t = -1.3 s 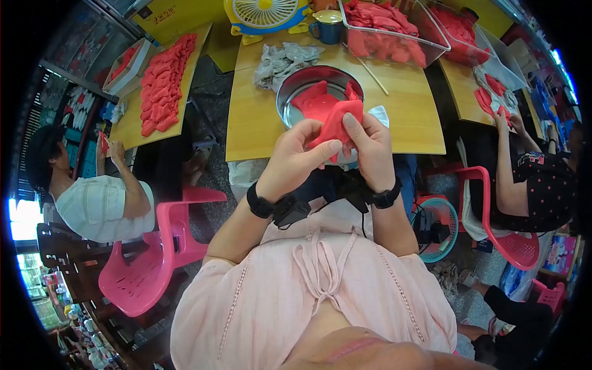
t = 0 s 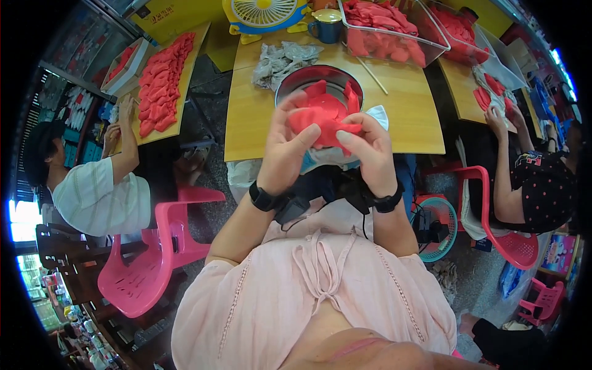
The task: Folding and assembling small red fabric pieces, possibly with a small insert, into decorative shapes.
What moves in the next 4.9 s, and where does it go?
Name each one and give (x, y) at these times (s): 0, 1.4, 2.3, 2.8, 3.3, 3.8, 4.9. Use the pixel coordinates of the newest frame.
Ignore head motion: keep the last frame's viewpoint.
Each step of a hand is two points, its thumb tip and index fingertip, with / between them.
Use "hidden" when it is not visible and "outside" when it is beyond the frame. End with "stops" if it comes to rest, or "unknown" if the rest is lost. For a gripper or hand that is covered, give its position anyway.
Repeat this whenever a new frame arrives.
red fabric fish-shaped pouch: hidden hidden hidden hidden (320, 101) (307, 77) (306, 89)
small gray filling sachet: hidden hidden (296, 53) (314, 14) hidden hidden (333, 121)
left hand: (314, 121)/(310, 99) (329, 146)/(321, 139) (282, 114)/(285, 108) (283, 106)/(288, 103) (297, 105)/(299, 104) (294, 84)/(294, 78) (295, 89)/(299, 88)
right hand: (340, 135)/(342, 126) (338, 119)/(337, 111) (302, 56)/(297, 52) (331, 4)/(314, 8) (330, 94)/(327, 89) (324, 86)/(313, 81) (325, 97)/(322, 98)

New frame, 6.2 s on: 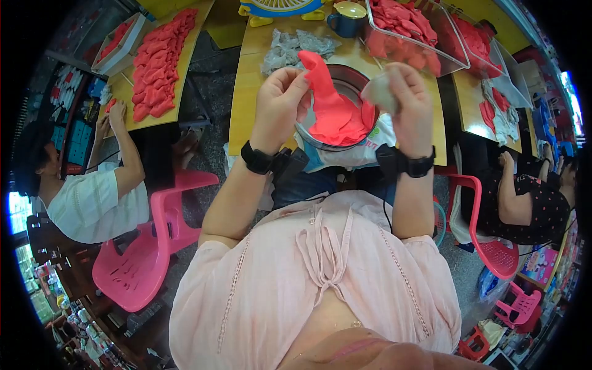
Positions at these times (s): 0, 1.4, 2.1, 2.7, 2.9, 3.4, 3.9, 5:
red fabric fish-shaped pouch: (318, 79) (330, 90) (326, 87) (323, 97) (326, 98) (328, 94) (323, 92) (317, 97)
small gray filling sachet: (380, 92) (349, 115) (328, 117) (325, 131) (329, 133) (328, 128) (319, 130) (316, 134)
left hand: (306, 76)/(309, 78) (328, 100)/(326, 102) (322, 101)/(321, 100) (319, 110)/(317, 110) (325, 113)/(322, 113) (336, 115)/(328, 108) (319, 109)/(314, 101) (319, 115)/(312, 107)
right hand: (391, 78)/(387, 65) (343, 116)/(350, 107) (338, 115)/(334, 101) (329, 110)/(330, 101) (331, 110)/(332, 102) (342, 103)/(342, 98) (333, 107)/(338, 98) (328, 108)/(333, 108)

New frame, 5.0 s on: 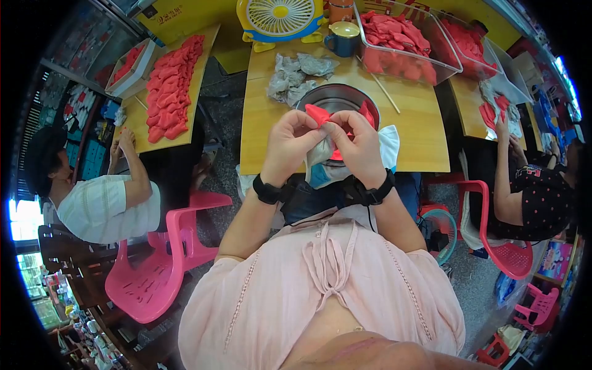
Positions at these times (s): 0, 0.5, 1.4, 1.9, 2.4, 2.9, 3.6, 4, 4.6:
red fabric fish-shaped pouch: (318, 116) (319, 116) (329, 118) (325, 116) (331, 130) (330, 138) (324, 140) (325, 142) (324, 126)
small gray filling sachet: (320, 150) (318, 149) (323, 145) (318, 139) (327, 145) (346, 124) (344, 141) stops
left hand: (322, 132)/(315, 125) (313, 121)/(306, 117) (315, 126)/(313, 119) (311, 125)/(313, 121) (318, 133)/(322, 130) (332, 136)/(329, 123) (327, 132)/(331, 124) (327, 129)/(329, 122) (330, 126)/(328, 115)
right hand: (329, 125)/(334, 125) (321, 134)/(322, 135) (331, 134)/(333, 134) (331, 136)/(325, 127) (332, 148)/(327, 128) (337, 130)/(343, 122) (339, 145)/(334, 138) (341, 137)/(337, 125) (337, 141)/(332, 127)

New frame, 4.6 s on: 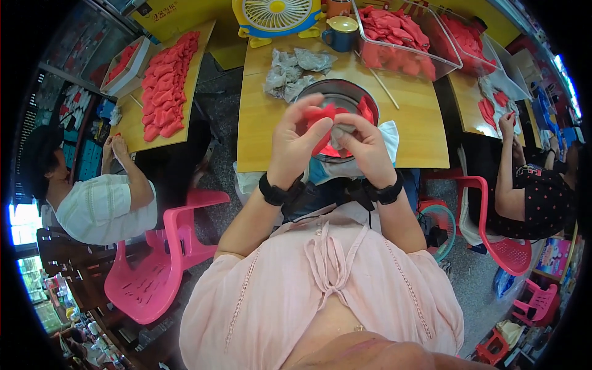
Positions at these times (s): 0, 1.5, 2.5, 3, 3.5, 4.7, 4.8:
red fabric fish-shaped pouch: (322, 122) (325, 113) (332, 120) (334, 114) (339, 118) (337, 114) (342, 117)
small gray filling sachet: (340, 135) (334, 134) (348, 126) (346, 134) (354, 138) stops
left hand: (328, 123)/(326, 112) (324, 118)/(328, 119) (328, 120)/(337, 136) (335, 124)/(336, 133) (341, 133)/(341, 131) (327, 116)/(337, 117) (327, 117)/(339, 126)
right hand: (335, 138)/(330, 123) (331, 138)/(330, 119) (343, 133)/(342, 121) (340, 134)/(342, 120) (349, 123)/(346, 123) (349, 150)/(347, 120) (350, 150)/(348, 123)

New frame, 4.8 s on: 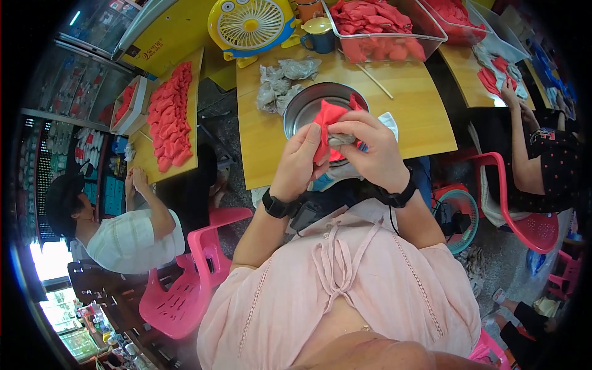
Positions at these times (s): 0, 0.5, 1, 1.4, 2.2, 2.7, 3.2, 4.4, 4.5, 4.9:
red fabric fish-shaped pouch: (327, 121) (333, 121) (330, 129) (332, 128) (324, 128) (333, 128) (321, 131) (319, 135) (323, 134) (319, 132)
small gray filling sachet: (340, 141) (350, 126) (345, 141) (345, 145) (335, 141) (331, 149) (342, 123) (331, 142) stops
left hand: (312, 124)/(328, 131) (330, 132)/(328, 131) (330, 136)/(329, 136) (331, 139)/(330, 140) (316, 130)/(322, 134) (314, 129)/(323, 133) (324, 134)/(322, 119) (315, 124)/(331, 118) (320, 127)/(334, 118) (314, 119)/(333, 110)
right hand: (343, 152)/(333, 127) (342, 129)/(345, 122) (342, 133)/(345, 129) (340, 134)/(347, 128) (339, 158)/(336, 121) (342, 143)/(333, 131) (337, 133)/(338, 121) (329, 144)/(330, 137) (331, 139)/(331, 132) (331, 146)/(323, 136)

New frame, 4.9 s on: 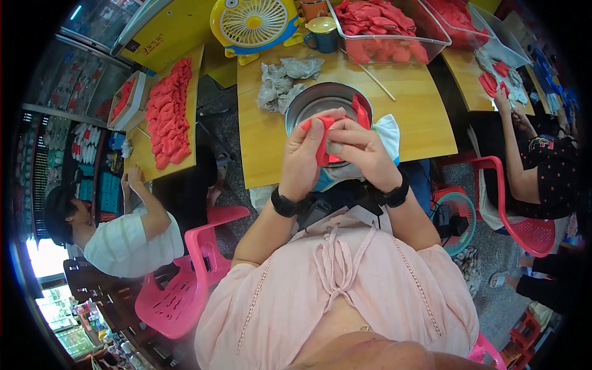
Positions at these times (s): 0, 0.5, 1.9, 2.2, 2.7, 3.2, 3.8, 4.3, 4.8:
red fabric fish-shaped pouch: (321, 132) (316, 117) (324, 129) (324, 130) (330, 137) (330, 139) (331, 139) (335, 138) (331, 129)
small gray filling sachet: (331, 146) (336, 134) (321, 141) (316, 137) (321, 142) hidden hidden hidden hidden
left hand: (316, 120)/(336, 111) (321, 131)/(324, 112) (316, 132)/(321, 113) (319, 136)/(324, 117) (326, 139)/(332, 124) (320, 142)/(320, 120) (323, 139)/(325, 127) (322, 147)/(323, 130) (323, 143)/(320, 128)
right hand: (333, 147)/(325, 137) (337, 138)/(330, 114) (332, 138)/(337, 134) (336, 132)/(338, 130) (339, 134)/(339, 126) (342, 136)/(342, 132) (339, 132)/(340, 125) (344, 126)/(342, 124) (341, 128)/(337, 119)

